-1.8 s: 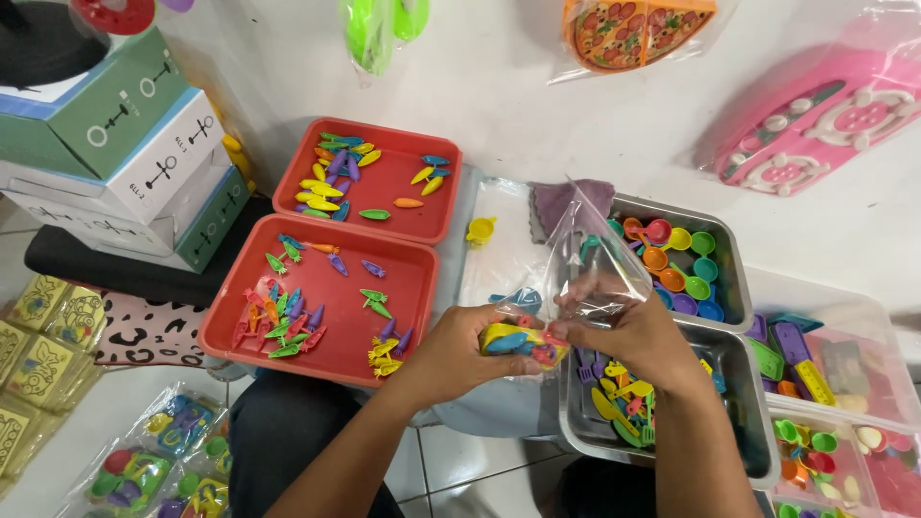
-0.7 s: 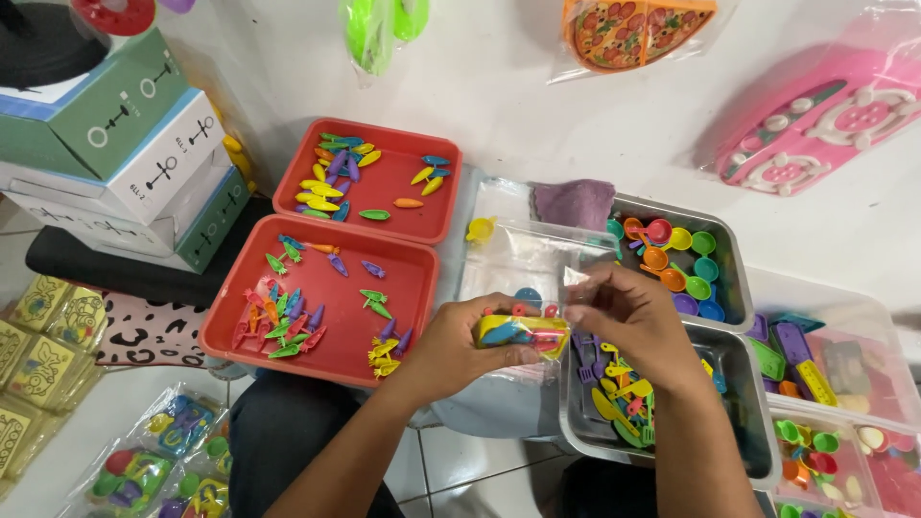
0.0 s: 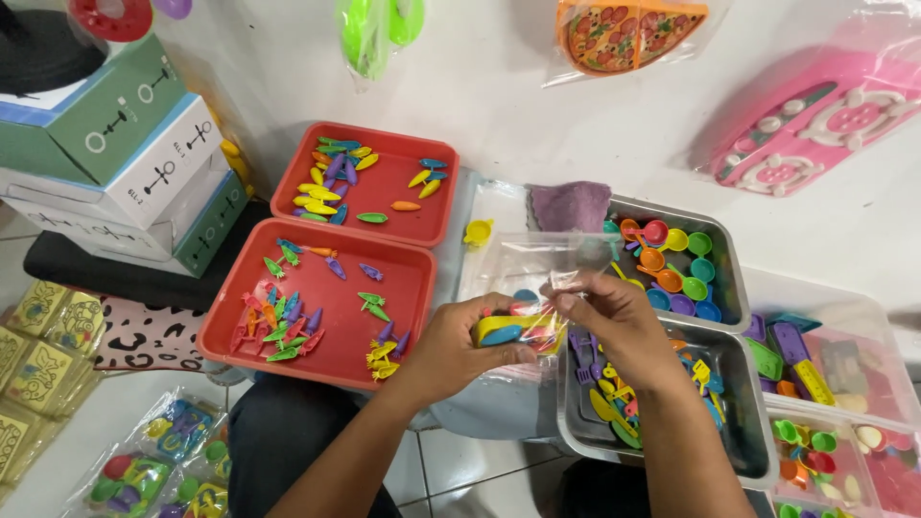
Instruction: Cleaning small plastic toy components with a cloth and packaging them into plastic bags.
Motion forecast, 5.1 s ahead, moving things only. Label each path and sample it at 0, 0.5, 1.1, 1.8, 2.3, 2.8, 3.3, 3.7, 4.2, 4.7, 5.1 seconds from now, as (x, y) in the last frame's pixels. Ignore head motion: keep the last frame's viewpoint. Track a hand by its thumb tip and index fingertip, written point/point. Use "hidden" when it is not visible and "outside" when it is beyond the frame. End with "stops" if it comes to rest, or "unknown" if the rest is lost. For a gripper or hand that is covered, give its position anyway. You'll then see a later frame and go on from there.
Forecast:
clear plastic bag: (538, 292) (493, 328) (480, 328) (471, 334) (480, 347) (517, 344) (509, 347) (505, 350) (502, 345) (497, 343) (495, 339)
yellow toy stove with small colorful pieces: (517, 331) (499, 385) (474, 402) (455, 420) (458, 418) (485, 416) (484, 414) (480, 417) (484, 412) (481, 411) (472, 407)
yellow toy pot: (478, 232) (478, 232) (478, 232) (480, 234) (568, 308) (601, 280) (554, 288) (529, 300) (516, 312) (498, 304) (485, 332)
left hand: (529, 358)/(523, 317) (484, 291)/(501, 275) (474, 282)/(490, 264) (479, 284)/(489, 273) (496, 295)/(515, 285) (510, 316)/(519, 299) (519, 323)/(523, 302) (524, 331)/(526, 303) (512, 314)/(522, 288) (477, 280)/(495, 266) (476, 280)/(492, 260)
right hand: (564, 303)/(553, 294) (507, 382)/(498, 338) (536, 323)/(521, 309) (486, 225)/(485, 220) (567, 296)/(558, 290) (616, 277)/(620, 252) (571, 304)/(579, 282) (547, 311)/(553, 292) (541, 304)/(535, 269) (542, 305)/(536, 297) (544, 304)/(538, 294)

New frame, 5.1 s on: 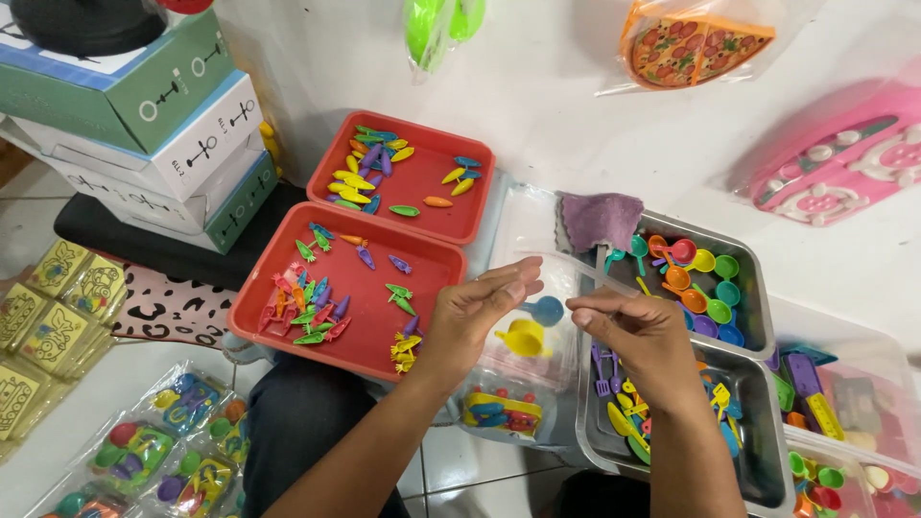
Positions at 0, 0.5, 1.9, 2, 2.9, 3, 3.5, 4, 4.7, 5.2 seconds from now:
clear plastic bag: (530, 345) (599, 300) (616, 285) (627, 301) (640, 317) (643, 315) (635, 295) (594, 284) (586, 275) (615, 289)
yellow toy stove with small colorful pieces: (502, 411) (546, 385) (540, 352) (553, 357) (565, 358) (565, 358) (573, 361) (559, 361) (551, 361) (553, 366)
yellow toy pot: (524, 338) (523, 355) (539, 334) (558, 337) (576, 346) (578, 345) (574, 336) (556, 321) stops
blue toy pan: (547, 309) (547, 309) (785, 270) (801, 303) (714, 310) (717, 311) (588, 341) (575, 318) (573, 320) (577, 335)
left hand: (519, 285)/(536, 266) (563, 398)/(574, 329) (538, 357)/(551, 328) (551, 362)/(558, 334) (562, 367)/(571, 344) (565, 367)/(574, 341) (569, 362)/(571, 332) (560, 345)/(560, 304) (558, 342)/(557, 301) (557, 345)/(561, 309)
right hand: (579, 314)/(575, 304) (643, 300)/(641, 291) (851, 273)/(898, 263) (867, 317)/outside (732, 310)/(748, 291) (727, 310)/(747, 287) (748, 310)/(824, 217) (596, 326)/(590, 298) (600, 315)/(594, 301) (583, 328)/(574, 311)

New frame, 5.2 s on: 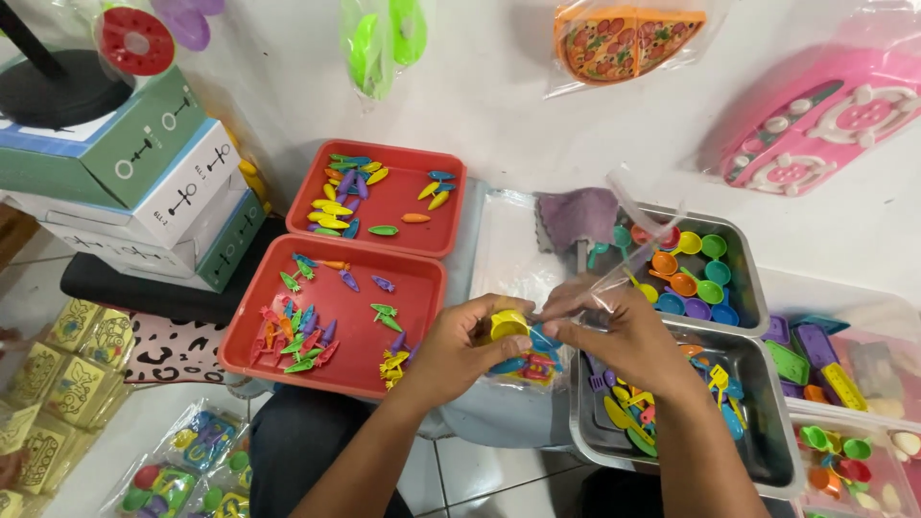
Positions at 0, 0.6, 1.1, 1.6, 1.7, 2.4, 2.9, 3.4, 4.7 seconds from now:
clear plastic bag: (576, 288) (521, 290) (528, 265) (514, 287) (515, 292) (523, 306) (563, 325) (520, 284) (503, 324)
yellow toy stove with small colorful pieces: (524, 370) (508, 358) hidden hidden hidden hidden (571, 377) (532, 333) (520, 362)
yellow toy pot: (508, 327) (494, 331) (488, 320) (492, 320) (492, 319) (501, 314) (534, 333) (492, 294) (484, 333)
blue toy pan: (544, 337) (530, 336) (524, 322) (528, 321) (528, 321) (535, 311) (575, 334) (536, 287) (524, 321)
left hand: (525, 349)/(528, 313) (493, 300)/(511, 288) (481, 294)/(496, 283) (483, 293)/(469, 257) (482, 292)/(473, 266) (498, 307)/(496, 296) (542, 371)/(542, 321) (509, 326)/(504, 295) (464, 291)/(493, 269)
right hand: (549, 329)/(538, 314) (564, 308)/(552, 298) (573, 293)/(567, 284) (568, 295)/(578, 275) (566, 296)/(572, 277) (572, 301)/(571, 286) (625, 282)/(620, 249) (571, 349)/(584, 244) (545, 362)/(537, 332)

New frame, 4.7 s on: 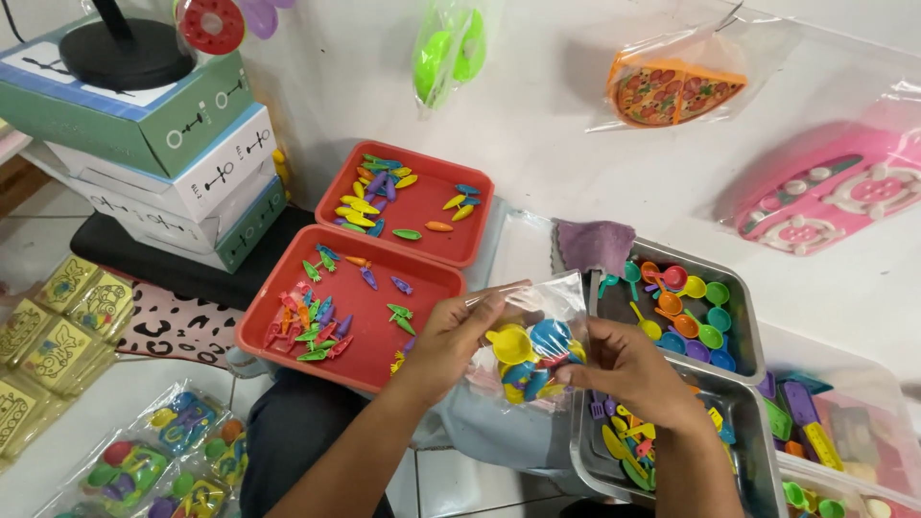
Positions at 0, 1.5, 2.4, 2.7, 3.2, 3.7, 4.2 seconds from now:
clear plastic bag: (530, 338) (221, 311) (135, 460) (246, 407) (255, 411) (280, 381) hidden
yellow toy stove with small colorful pieces: (541, 377) (250, 354) (161, 468) (262, 415) (273, 413) (293, 388) hidden
yellow toy pot: (511, 344) (182, 339) (120, 473) (233, 406) (247, 407) (273, 379) hidden
blue toy pan: (550, 338) (250, 307) (146, 449) (251, 391) (264, 393) (286, 367) hidden
left hand: (501, 300)/(527, 284) (238, 385)/(206, 337) (153, 473)/(142, 481) (255, 416)/(224, 423) (267, 414)/(234, 428) (304, 395)/(273, 390) (346, 408)/(326, 387)
right hand: (563, 380)/(557, 351) (531, 351)/(517, 310) (270, 445)/(264, 434) (278, 455)/(273, 448) (279, 468)/(272, 463) (311, 441)/(302, 431) (601, 419)/(603, 387)

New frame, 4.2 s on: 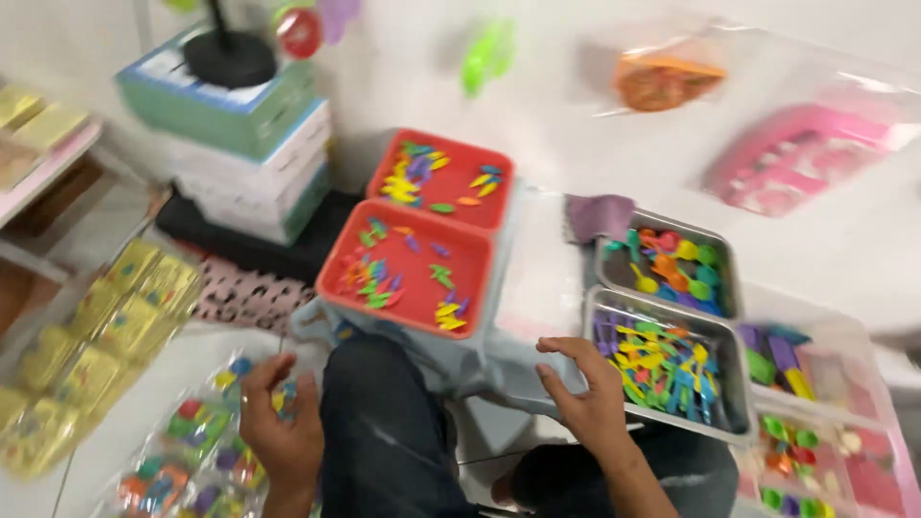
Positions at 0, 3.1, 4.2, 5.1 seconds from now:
orange toy stove: hidden (613, 323) (449, 249) (515, 295)
purple and gray cloth: (599, 216) (599, 216) (515, 208) (556, 323)
left hand: (308, 379)/(287, 359) (697, 511)/(728, 486) (478, 239)/(463, 221) (548, 304)/(540, 291)
right hand: (542, 372)/(544, 347) (623, 349)/(636, 339) (529, 222)/(536, 227) (553, 319)/(554, 314)

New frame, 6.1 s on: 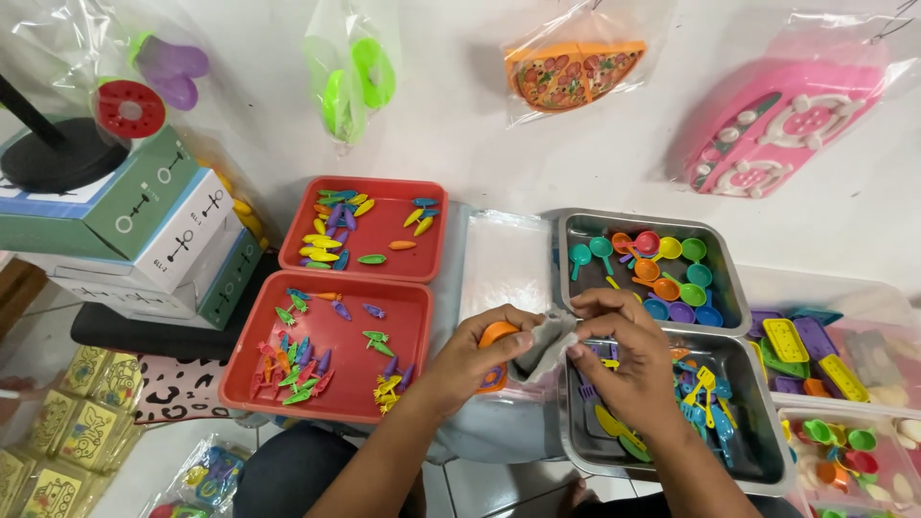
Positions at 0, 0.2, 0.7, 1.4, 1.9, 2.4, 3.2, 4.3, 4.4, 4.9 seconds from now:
orange toy stove: (495, 353) (508, 347) (504, 347) (485, 330) (493, 352) (502, 373) (464, 318) (496, 342) (488, 338) (451, 320)
purple and gray cloth: (544, 350) (540, 372) (552, 376) (514, 334) (513, 341) (529, 339) (488, 380) (510, 348) (511, 352) (462, 376)
left hand: (527, 343)/(532, 338) (538, 355)/(543, 350) (522, 372)/(536, 352) (457, 298)/(505, 273) (467, 310)/(521, 288) (468, 301)/(522, 300) (402, 302)/(487, 270) (472, 318)/(519, 332) (477, 326)/(536, 327) (377, 289)/(470, 264)
right hand: (568, 354)/(572, 341) (564, 352)/(571, 333) (551, 390)/(551, 345) (530, 391)/(499, 325) (524, 387)/(499, 323) (529, 386)/(504, 335) (498, 424)/(471, 363) (517, 379)/(513, 312) (511, 373)/(503, 315) (495, 410)/(458, 367)

